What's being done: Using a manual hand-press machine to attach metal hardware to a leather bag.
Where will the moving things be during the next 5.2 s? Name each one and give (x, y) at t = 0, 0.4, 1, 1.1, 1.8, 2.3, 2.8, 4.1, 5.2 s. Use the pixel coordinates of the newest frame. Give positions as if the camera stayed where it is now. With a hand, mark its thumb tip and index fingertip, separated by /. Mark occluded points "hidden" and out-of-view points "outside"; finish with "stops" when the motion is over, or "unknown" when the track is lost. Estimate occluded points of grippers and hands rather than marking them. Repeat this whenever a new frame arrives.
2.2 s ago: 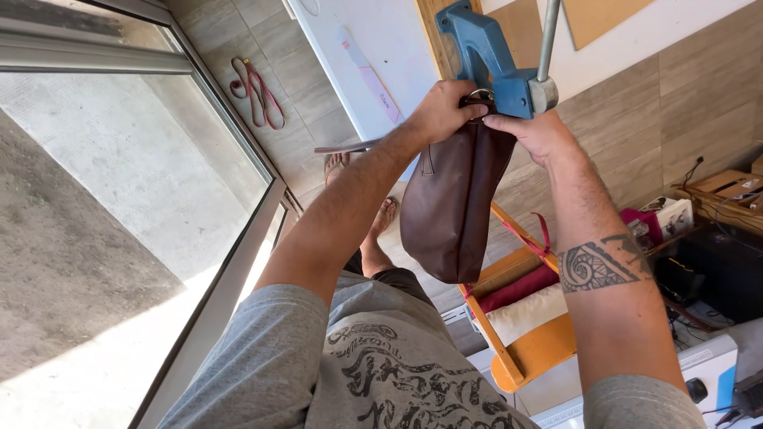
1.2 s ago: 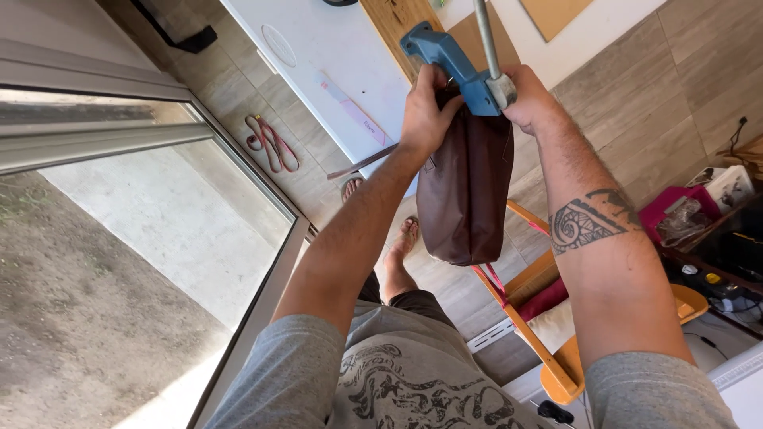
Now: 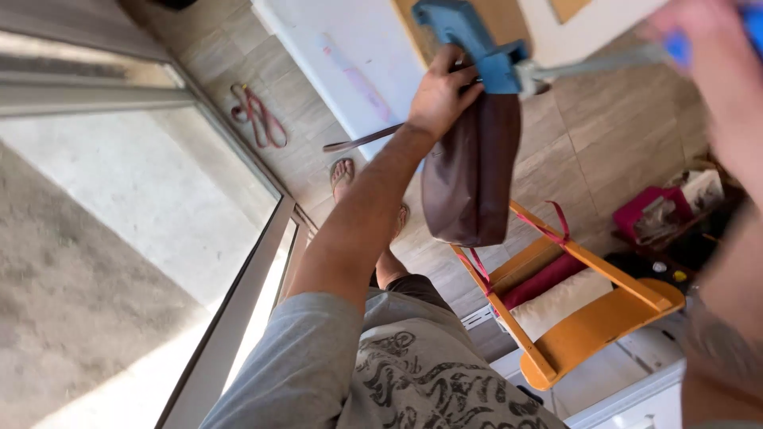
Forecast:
metal hand-press lever with blue grip: (555, 76) (583, 149) (564, 146) (566, 140) (566, 142) (556, 144) (570, 140) outside outside
left hand: (481, 83)/(477, 74) (485, 84)/(485, 66) (485, 86)/(484, 66) (479, 91)/(482, 68) outside outside (444, 63)/(440, 54) (478, 97)/(470, 82) (477, 75)/(478, 77)

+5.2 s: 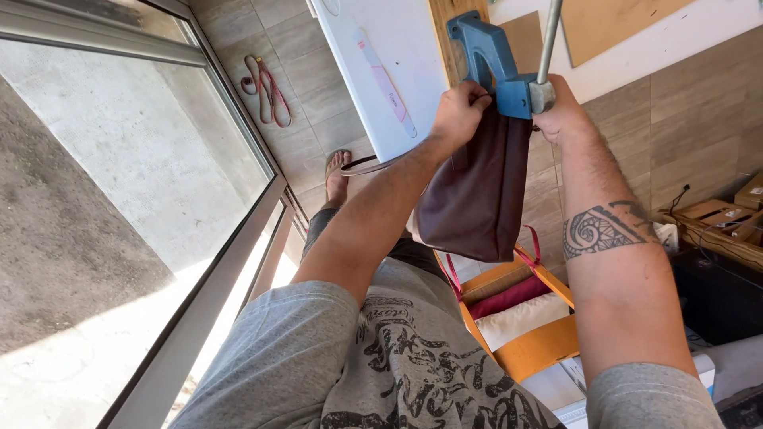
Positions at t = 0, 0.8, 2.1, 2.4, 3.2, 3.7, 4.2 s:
brown leather bag: (476, 188) (473, 186) (477, 183) (479, 182) (473, 182) (475, 177) (477, 167)
metal hand-press lever with blue grip: (553, 17) (553, 17) (553, 17) (553, 17) (565, 174) stops
left hand: (487, 98)/(487, 100) (476, 95)/(477, 92) (503, 107)/(508, 89) (503, 107)/(508, 89) (500, 109)/(504, 90) (487, 98)/(494, 84) outside
right hand: (505, 103)/(517, 86) (497, 104)/(508, 80) (515, 90)/(514, 69) outside (591, 212)/(594, 186) (583, 215)/(582, 182) (571, 215)/(569, 188)

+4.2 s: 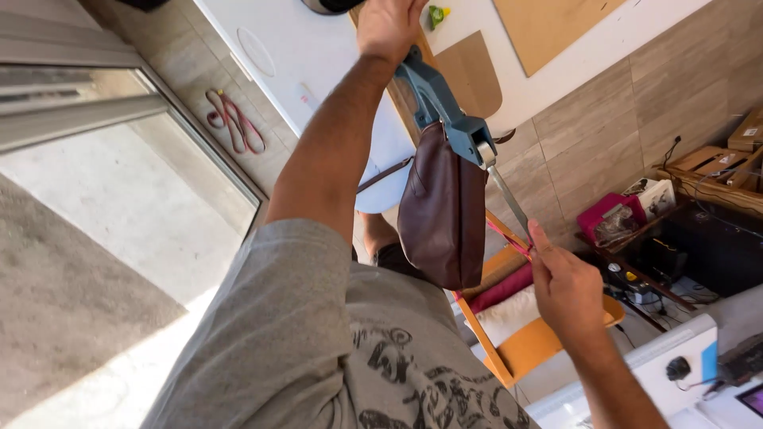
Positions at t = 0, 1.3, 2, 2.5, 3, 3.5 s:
brown leather bag: (442, 210) (450, 218) (453, 234) (454, 250) (510, 326) outside
metal hand-press lever with blue grip: (521, 218) (516, 210) (509, 100) (501, 80) stops
left hand: outside (442, 138)/(426, 105) (455, 179)/(452, 163) (466, 272)/(472, 272) (515, 424)/(506, 417) (471, 329)/(497, 332)
right hand: (538, 251)/(533, 225) (535, 252)/(524, 235) (533, 106)/(600, 2) (533, 295)/(537, 280) (521, 276)/(511, 271) outside

